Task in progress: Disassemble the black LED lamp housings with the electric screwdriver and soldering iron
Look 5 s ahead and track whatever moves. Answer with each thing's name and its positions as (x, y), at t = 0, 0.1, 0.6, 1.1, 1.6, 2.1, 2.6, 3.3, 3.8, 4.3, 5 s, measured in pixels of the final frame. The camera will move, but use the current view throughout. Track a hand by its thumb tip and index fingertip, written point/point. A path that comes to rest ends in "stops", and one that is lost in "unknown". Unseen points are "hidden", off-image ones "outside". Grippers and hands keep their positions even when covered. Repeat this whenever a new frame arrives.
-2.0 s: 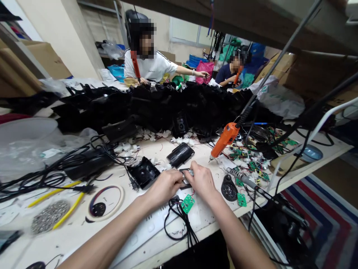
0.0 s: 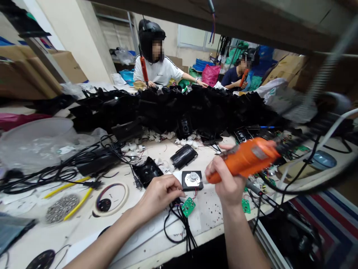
orange electric screwdriver: (243, 159) (253, 175) (252, 180) (249, 166) (227, 149) (221, 151) (223, 150) (221, 150) (219, 151) (215, 151) (206, 152)
left hand: (184, 192)/(181, 195) (186, 193)/(182, 195) (186, 189)/(187, 195) (196, 186)/(195, 190) (193, 185)/(197, 171) (195, 181)/(196, 178) (195, 181)/(196, 179) (195, 181)/(197, 181) (195, 181)/(197, 180) (194, 182)/(197, 179) (196, 182)/(193, 181)
right hand: (216, 157)/(222, 147) (221, 168)/(224, 160) (212, 174)/(218, 165) (216, 167)/(217, 154) (242, 152)/(211, 144) (238, 154)/(207, 144) (241, 153)/(209, 143) (239, 155)/(207, 144) (236, 154)/(206, 145) (230, 154)/(201, 154) (222, 156)/(193, 155)

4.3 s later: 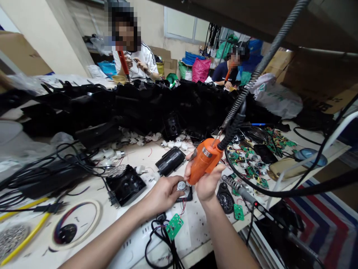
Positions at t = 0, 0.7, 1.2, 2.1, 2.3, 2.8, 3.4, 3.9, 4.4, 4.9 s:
orange electric screwdriver: (204, 160) (193, 162) (273, 227) hidden hidden hidden (195, 172) (190, 166) (185, 168) (188, 163)
black square lamp housing: (184, 192) (183, 193) (175, 189) (175, 189) (175, 189) (175, 189) (178, 192) stops
left hand: (182, 192)/(186, 187) (184, 192)/(181, 191) (169, 206)/(177, 191) (167, 198)/(162, 189) (166, 199)/(162, 191) (166, 195)/(161, 192) (173, 199)/(176, 179) (180, 191)/(180, 186) (180, 192)/(181, 186) (180, 192)/(178, 188)
right hand: (221, 165)/(187, 164) (212, 168)/(178, 165) unknown

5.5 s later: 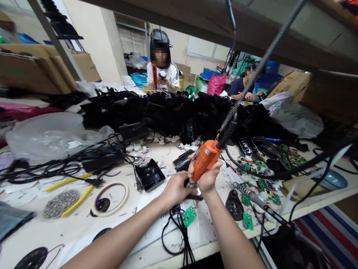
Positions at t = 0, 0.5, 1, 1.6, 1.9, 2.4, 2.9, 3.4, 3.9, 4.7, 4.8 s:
orange electric screwdriver: (204, 159) (218, 158) (184, 156) (244, 169) (254, 177) (236, 167) (230, 164) (229, 170) (227, 171) (247, 171) (245, 170)
black square lamp housing: (193, 190) (193, 188) (193, 188) (193, 188) (193, 188) (196, 188) stops
left hand: (193, 188)/(196, 182) (176, 178)/(179, 168) (163, 187)/(165, 183) (188, 192)/(181, 196) (196, 193)/(189, 197) (193, 187)/(200, 177) (200, 189)/(198, 186) (199, 189)/(201, 184) (200, 188)/(198, 189) (199, 189)/(199, 184) (200, 189)/(199, 185)
right hand: (223, 164)/(190, 160) (242, 165)/(199, 151) (198, 157)/(176, 152) (290, 178)/(210, 161) (298, 186)/(215, 164) (261, 173)/(218, 159) (244, 167)/(215, 157) (245, 174)/(216, 164) (241, 174)/(213, 164) (268, 178)/(226, 161) (265, 177)/(225, 161)

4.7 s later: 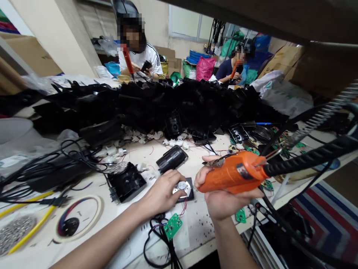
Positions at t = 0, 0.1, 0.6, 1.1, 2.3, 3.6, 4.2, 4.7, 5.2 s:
orange electric screwdriver: (232, 173) (229, 173) (208, 168) (193, 167) (221, 183) (180, 169) (176, 169) hidden hidden
black square lamp housing: (184, 190) (185, 190) (185, 190) (184, 191) (179, 192) (178, 193) (177, 195) stops
left hand: (185, 190)/(186, 185) (186, 191)/(185, 186) (185, 190)/(184, 188) (187, 198)/(185, 189) (179, 194)/(179, 201) (183, 194)/(183, 189) stops
right hand: (258, 182)/(208, 162) (254, 182)/(206, 162) (233, 179)/(192, 162) (208, 170)/(182, 177) (272, 208)/(187, 169) (187, 175)/(163, 165) (190, 176)/(159, 170) unknown

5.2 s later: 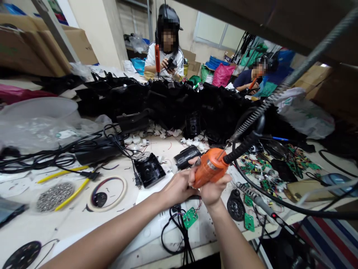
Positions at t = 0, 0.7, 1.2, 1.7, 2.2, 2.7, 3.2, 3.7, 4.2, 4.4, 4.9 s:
orange electric screwdriver: hidden (223, 185) (225, 181) (227, 178) (218, 171) (207, 165) (210, 166) (243, 203) (258, 208) (311, 234) (330, 238)
black square lamp housing: (194, 193) (193, 190) (193, 190) (194, 189) (193, 190) (192, 191) (192, 190) (197, 188) (196, 186) (199, 185) (199, 185)
left hand: (197, 192)/(198, 188) (196, 200)/(200, 188) (196, 202)/(201, 185) (196, 199)/(197, 184) (197, 200)/(199, 186) (196, 197)/(198, 187) (197, 199)/(199, 186) (193, 198)/(199, 177) (197, 189)/(200, 180) (209, 209)/(210, 205) (208, 203)/(199, 206)

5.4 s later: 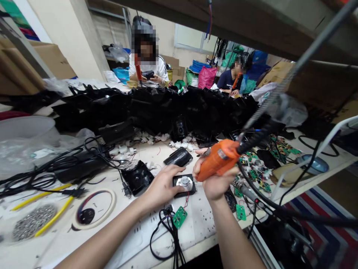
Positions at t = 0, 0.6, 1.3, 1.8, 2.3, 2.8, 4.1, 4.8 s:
orange electric screwdriver: (217, 160) (206, 157) (197, 156) (195, 157) (204, 161) (214, 166) (219, 171) (217, 168)
white LED module with wired circuit board and cord: (185, 182) (185, 183) (185, 182) (185, 182) (185, 182) (186, 183) (168, 174) (169, 174)
left hand: (185, 187)/(188, 171) (189, 188)/(190, 180) (189, 188)/(190, 180) (189, 187)/(189, 182) (188, 187)/(189, 181) (187, 187)/(189, 179) (167, 177)/(169, 162) (167, 177)/(169, 163)
right hand: (237, 164)/(200, 155) (221, 161)/(191, 153) (212, 161)/(180, 160) (211, 162)/(180, 168) unknown

